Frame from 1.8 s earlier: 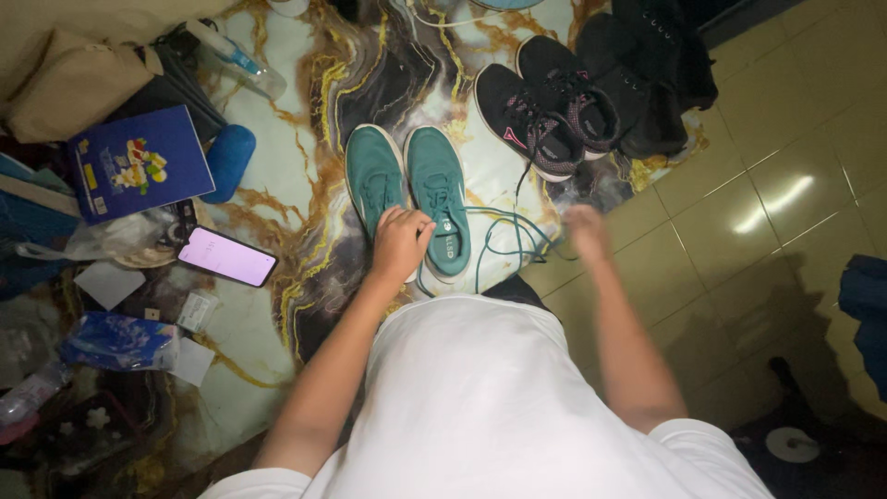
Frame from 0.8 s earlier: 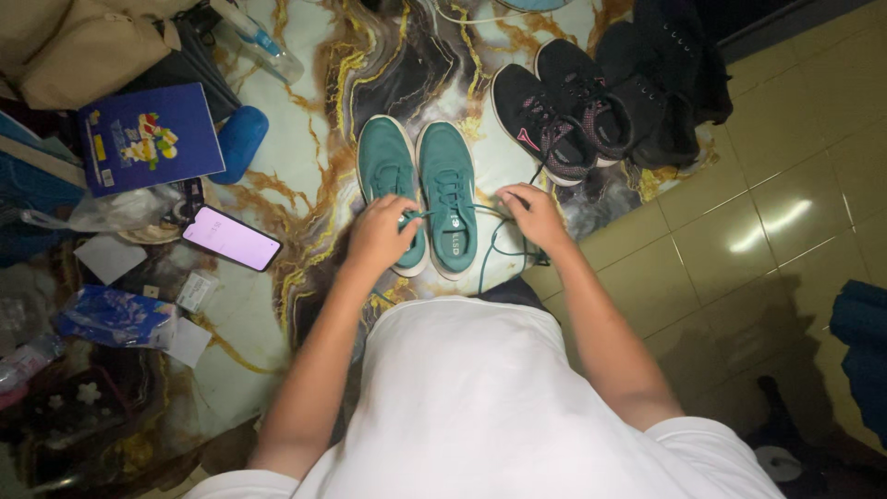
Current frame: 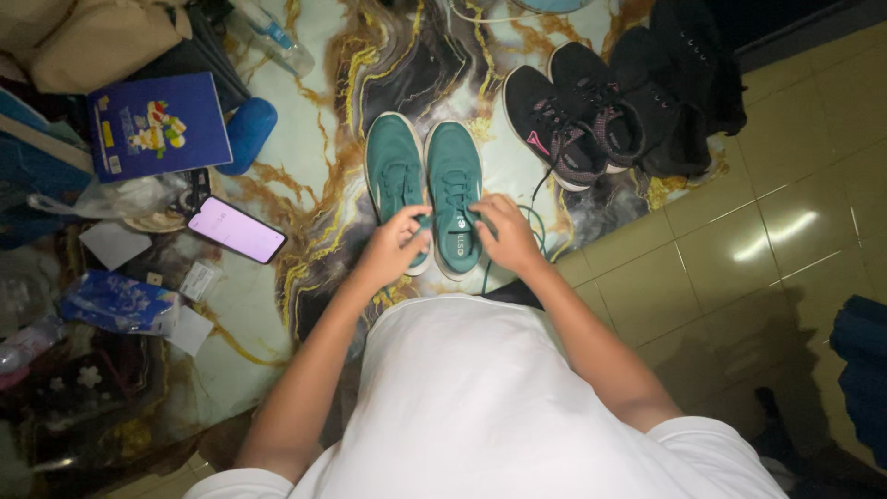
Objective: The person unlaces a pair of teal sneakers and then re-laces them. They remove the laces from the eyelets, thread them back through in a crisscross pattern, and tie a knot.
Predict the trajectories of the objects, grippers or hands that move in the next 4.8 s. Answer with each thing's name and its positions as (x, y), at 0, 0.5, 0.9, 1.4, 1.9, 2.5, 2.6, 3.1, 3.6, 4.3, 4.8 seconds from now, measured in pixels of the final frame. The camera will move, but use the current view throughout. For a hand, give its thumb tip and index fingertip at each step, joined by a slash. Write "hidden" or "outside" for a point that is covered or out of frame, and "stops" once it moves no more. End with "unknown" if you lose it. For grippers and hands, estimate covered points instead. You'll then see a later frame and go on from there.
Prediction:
teal sneaker with white sole: (455, 194) (455, 194) (455, 194) (455, 194) (452, 189) (429, 188) (432, 183) (427, 181) (423, 180) (434, 175) (430, 174)
teal shoelace: (482, 212) (492, 209) (487, 207) (492, 207) (486, 203) (465, 200) (467, 199) (458, 201) (450, 198) (485, 191) (487, 202)
left hand: (429, 236)/(432, 213) (387, 175)/(389, 153) (362, 205)/(346, 184) (455, 225)/(460, 213) (447, 216)/(450, 208) (448, 214)/(450, 208) (450, 213)/(450, 209) (442, 209)/(443, 209) (439, 205)/(437, 199) (435, 214)/(440, 198) (432, 206)/(432, 162)
right hand: (479, 225)/(473, 210) (459, 239)/(438, 226) (485, 230)/(477, 225) (455, 228)/(449, 237) (466, 228)/(479, 213) (466, 217)/(466, 211) (463, 221)/(465, 215) (454, 216)/(457, 211) (450, 215)/(453, 205) (461, 202)/(461, 199) (610, 231)/(608, 225)

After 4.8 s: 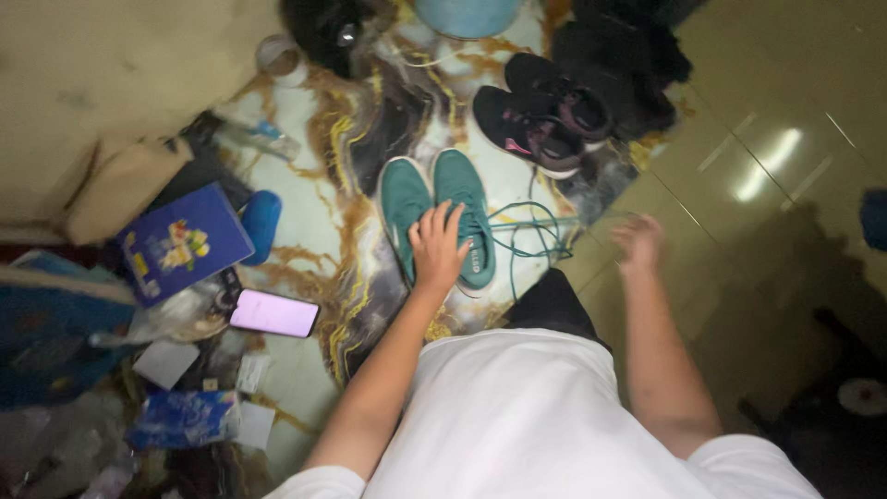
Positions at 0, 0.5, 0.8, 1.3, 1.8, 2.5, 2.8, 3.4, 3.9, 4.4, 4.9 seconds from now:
teal shoelace: (521, 226) (530, 235) (525, 233) (531, 210) (540, 211) (512, 217) (510, 215) (501, 218) (477, 222) (448, 230) (447, 231)
left hand: (470, 245)/(459, 206) (472, 244)/(458, 206) (477, 243)/(460, 209) (474, 244)/(462, 219) (475, 242)/(462, 220) (466, 231)/(462, 231) (460, 230)/(462, 231) (461, 228)/(460, 229) (461, 228)/(461, 229) (310, 242)/(310, 243) (222, 278)/(226, 274)
right hand: (643, 213)/(638, 208) (618, 248)/(609, 251) (554, 238)/(556, 233) (606, 179)/(596, 164) (735, 175)/(732, 161) (480, 233)/(478, 230) (476, 237)/(483, 237) (476, 238)/(481, 239) (478, 243)/(484, 219) (480, 244)/(512, 199) (483, 243)/(500, 219)

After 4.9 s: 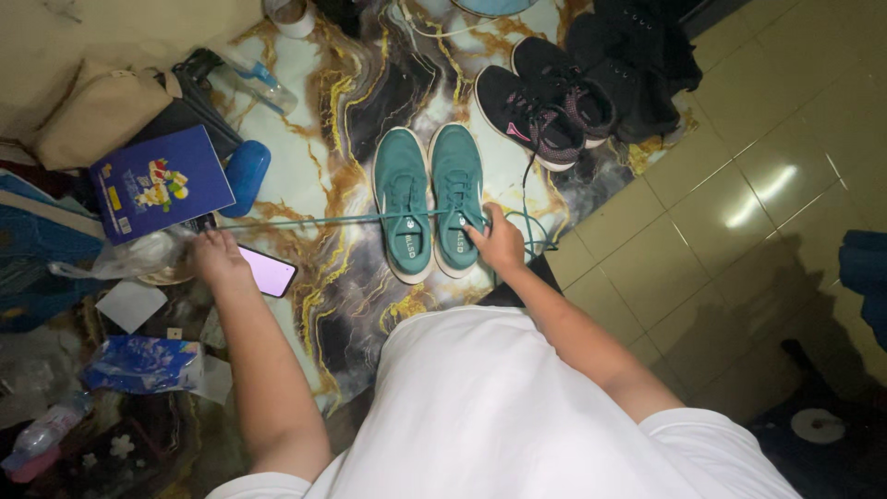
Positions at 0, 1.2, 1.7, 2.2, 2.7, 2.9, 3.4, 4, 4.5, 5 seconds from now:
teal shoelace: (432, 213) (445, 214) (446, 214) (451, 216) (449, 215) (450, 220) (452, 222) (457, 220) (459, 224) (451, 221)
left hand: (191, 230)/(196, 226) (277, 200)/(248, 194) (450, 229)/(437, 219) (444, 224)/(442, 222) (440, 225)/(445, 222) (445, 225)/(445, 224) (448, 225)/(449, 225) (450, 225)/(451, 225) (449, 226)/(451, 226) (419, 221)/(418, 219)
right hand: (466, 229)/(486, 208) (518, 204)/(512, 201) (460, 230)/(463, 225) (457, 227)/(461, 226) (459, 228)/(460, 226) (458, 229)/(459, 226) (458, 227)/(459, 226) (461, 226)/(463, 225) (473, 242)/(482, 216) (472, 242)/(503, 199)

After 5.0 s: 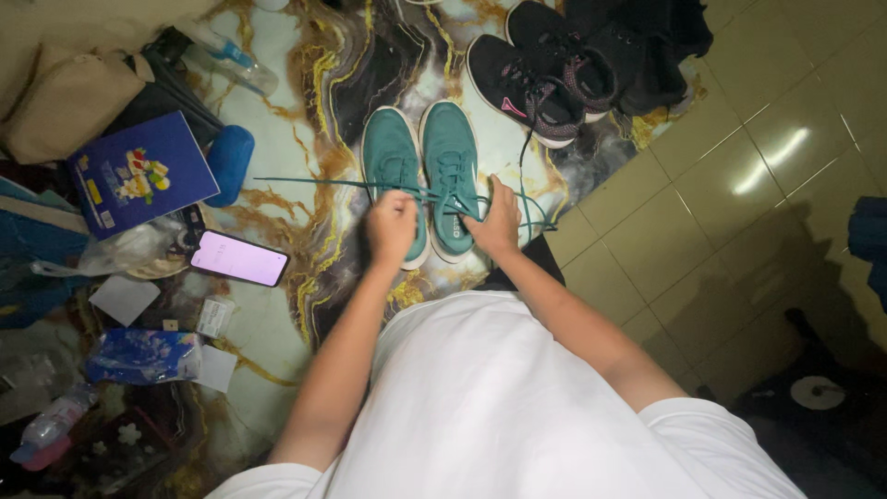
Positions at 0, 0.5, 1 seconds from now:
left hand: (410, 199)/(409, 197) (251, 218)/(262, 223) (306, 245)/(309, 252)
right hand: (465, 219)/(496, 174) (467, 217)/(493, 177) (454, 211)/(464, 179)

